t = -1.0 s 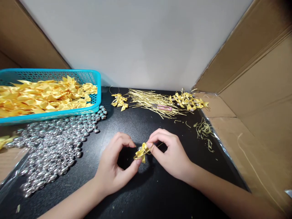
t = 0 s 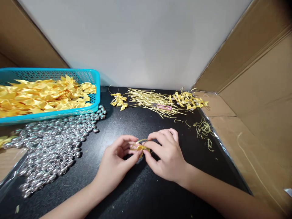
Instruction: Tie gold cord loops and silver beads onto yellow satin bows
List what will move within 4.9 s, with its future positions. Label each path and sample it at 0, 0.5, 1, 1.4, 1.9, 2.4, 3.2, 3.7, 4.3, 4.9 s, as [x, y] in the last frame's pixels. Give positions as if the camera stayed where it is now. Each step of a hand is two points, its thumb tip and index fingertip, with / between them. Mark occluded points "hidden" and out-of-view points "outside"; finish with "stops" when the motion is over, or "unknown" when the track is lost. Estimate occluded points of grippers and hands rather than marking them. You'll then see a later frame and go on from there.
yellow satin bow with gold cord loop and silver bead: [141, 148] [141, 148] [140, 153] [140, 151] [141, 152] [141, 151] [143, 152] [142, 151] [135, 143] [136, 145]
left hand: [141, 151]/[138, 143] [140, 152]/[143, 146] [140, 150]/[137, 162] [138, 148]/[136, 159] [139, 150]/[137, 162] [137, 146]/[133, 160] [137, 149]/[135, 162] [138, 147]/[135, 160] [131, 141]/[127, 154] [131, 142]/[127, 156]
right hand: [146, 149]/[143, 148] [147, 148]/[146, 150] [144, 151]/[146, 153] [145, 153]/[147, 154] [145, 150]/[145, 153] [146, 147]/[146, 151] [141, 156]/[142, 152] [146, 148]/[146, 152] [156, 153]/[167, 156] [161, 179]/[173, 183]

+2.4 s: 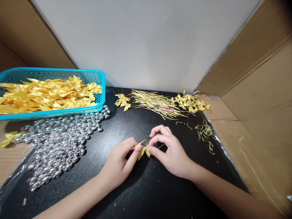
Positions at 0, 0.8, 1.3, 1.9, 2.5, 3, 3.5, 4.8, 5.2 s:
yellow satin bow with gold cord loop and silver bead: [144, 151] [145, 152] [144, 151] [138, 143] [139, 144] [140, 149] [145, 153] [143, 158] [146, 155]
left hand: [140, 146]/[136, 160] [140, 148]/[137, 161] [141, 147]/[137, 159] [134, 140]/[129, 153] [134, 142]/[130, 155] [135, 148]/[135, 160] [142, 157]/[136, 154] [139, 149]/[140, 158] [140, 152]/[140, 163]
right hand: [148, 147]/[149, 150] [144, 155]/[144, 151] [149, 148]/[148, 152] [159, 152]/[170, 156] [164, 177]/[175, 181] [147, 154]/[144, 153] [148, 149]/[148, 152] [147, 156]/[145, 157] [148, 153]/[147, 157]

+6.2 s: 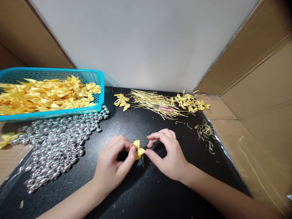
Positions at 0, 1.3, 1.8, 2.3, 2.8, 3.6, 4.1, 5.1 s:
yellow satin bow with gold cord loop and silver bead: [139, 150] [147, 154] [147, 157] stops
left hand: [133, 146]/[134, 154] [144, 152]/[146, 158] [144, 151]/[143, 161] [143, 150]/[142, 161] [142, 151]/[141, 162] [144, 149]/[142, 161] [143, 149]/[141, 160] [146, 153]/[145, 161]
right hand: [148, 149]/[148, 141] [147, 148]/[149, 151] [147, 148]/[148, 151] [149, 148]/[148, 152] [148, 149]/[149, 153] [151, 150]/[149, 157] [151, 152]/[148, 158] [150, 154]/[149, 164]

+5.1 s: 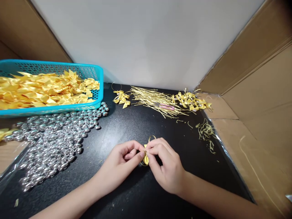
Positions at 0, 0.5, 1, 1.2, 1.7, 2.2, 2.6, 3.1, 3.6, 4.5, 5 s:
yellow satin bow with gold cord loop and silver bead: [146, 156] [145, 159] [145, 159] [145, 159] [145, 159] [146, 160] [143, 161] [143, 161] [145, 160] stops
left hand: [146, 152]/[144, 160] [145, 153]/[142, 160] [146, 153]/[142, 159] [146, 153]/[142, 159] [146, 154]/[144, 161] [146, 154]/[144, 160] [143, 153]/[142, 159] [143, 157]/[143, 161] stops
right hand: [151, 153]/[149, 163] [150, 152]/[150, 159] [151, 153]/[150, 159] [151, 153]/[150, 159] [150, 154]/[148, 162] [146, 152]/[147, 159] [145, 154]/[145, 156] [143, 159]/[147, 164] [143, 158]/[150, 161] [147, 156]/[147, 161] [145, 159]/[148, 161]

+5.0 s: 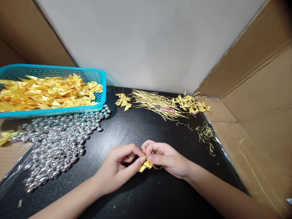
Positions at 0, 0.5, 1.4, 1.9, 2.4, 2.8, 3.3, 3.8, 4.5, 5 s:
yellow satin bow with gold cord loop and silver bead: [146, 164] [146, 164] [147, 161] [147, 160] [158, 149] [152, 152] [153, 152] [147, 150] [146, 145] [144, 144]
left hand: [144, 157]/[142, 165] [143, 159]/[145, 162] [143, 155]/[143, 163] [141, 153]/[141, 162] [137, 146]/[135, 154] [131, 136]/[129, 142] [106, 120]/[97, 125] [118, 130]/[115, 134] [151, 147]/[152, 148] [149, 148]/[150, 147]
right hand: [147, 160]/[150, 162] [146, 161]/[150, 162] [142, 161]/[150, 164] [145, 159]/[151, 163] [159, 146]/[163, 149] [150, 153]/[153, 156] [150, 151]/[151, 153] [147, 148]/[149, 149] [152, 129]/[150, 127] [164, 107]/[165, 108]

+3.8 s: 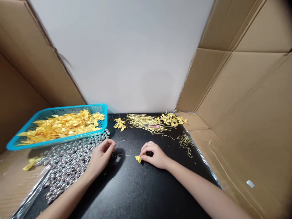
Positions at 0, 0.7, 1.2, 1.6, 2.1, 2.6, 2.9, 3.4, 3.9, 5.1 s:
yellow satin bow with gold cord loop and silver bead: [139, 159] [138, 154] [136, 154] [136, 155] [136, 155] [137, 156] [138, 156] [139, 161] [137, 151] [139, 156]
pink thread snips: [153, 126] [153, 126] [151, 124] [142, 151] [142, 152] [147, 148] [149, 126] [150, 125] stops
left hand: [117, 145]/[115, 149] [141, 155]/[142, 157] [140, 155]/[141, 156] [139, 155]/[140, 158] [139, 156]/[139, 161] [139, 156]/[141, 160] [140, 156]/[141, 160] [140, 162]/[142, 163] [132, 155]/[134, 152] [138, 151]/[134, 161]
right hand: [139, 158]/[141, 159] [142, 143]/[141, 141] [151, 125]/[152, 125] [145, 150]/[148, 157] [143, 153]/[146, 160] [146, 145]/[149, 154] [149, 126]/[150, 127] [147, 127]/[146, 125] [139, 151]/[143, 150] [143, 156]/[145, 156]

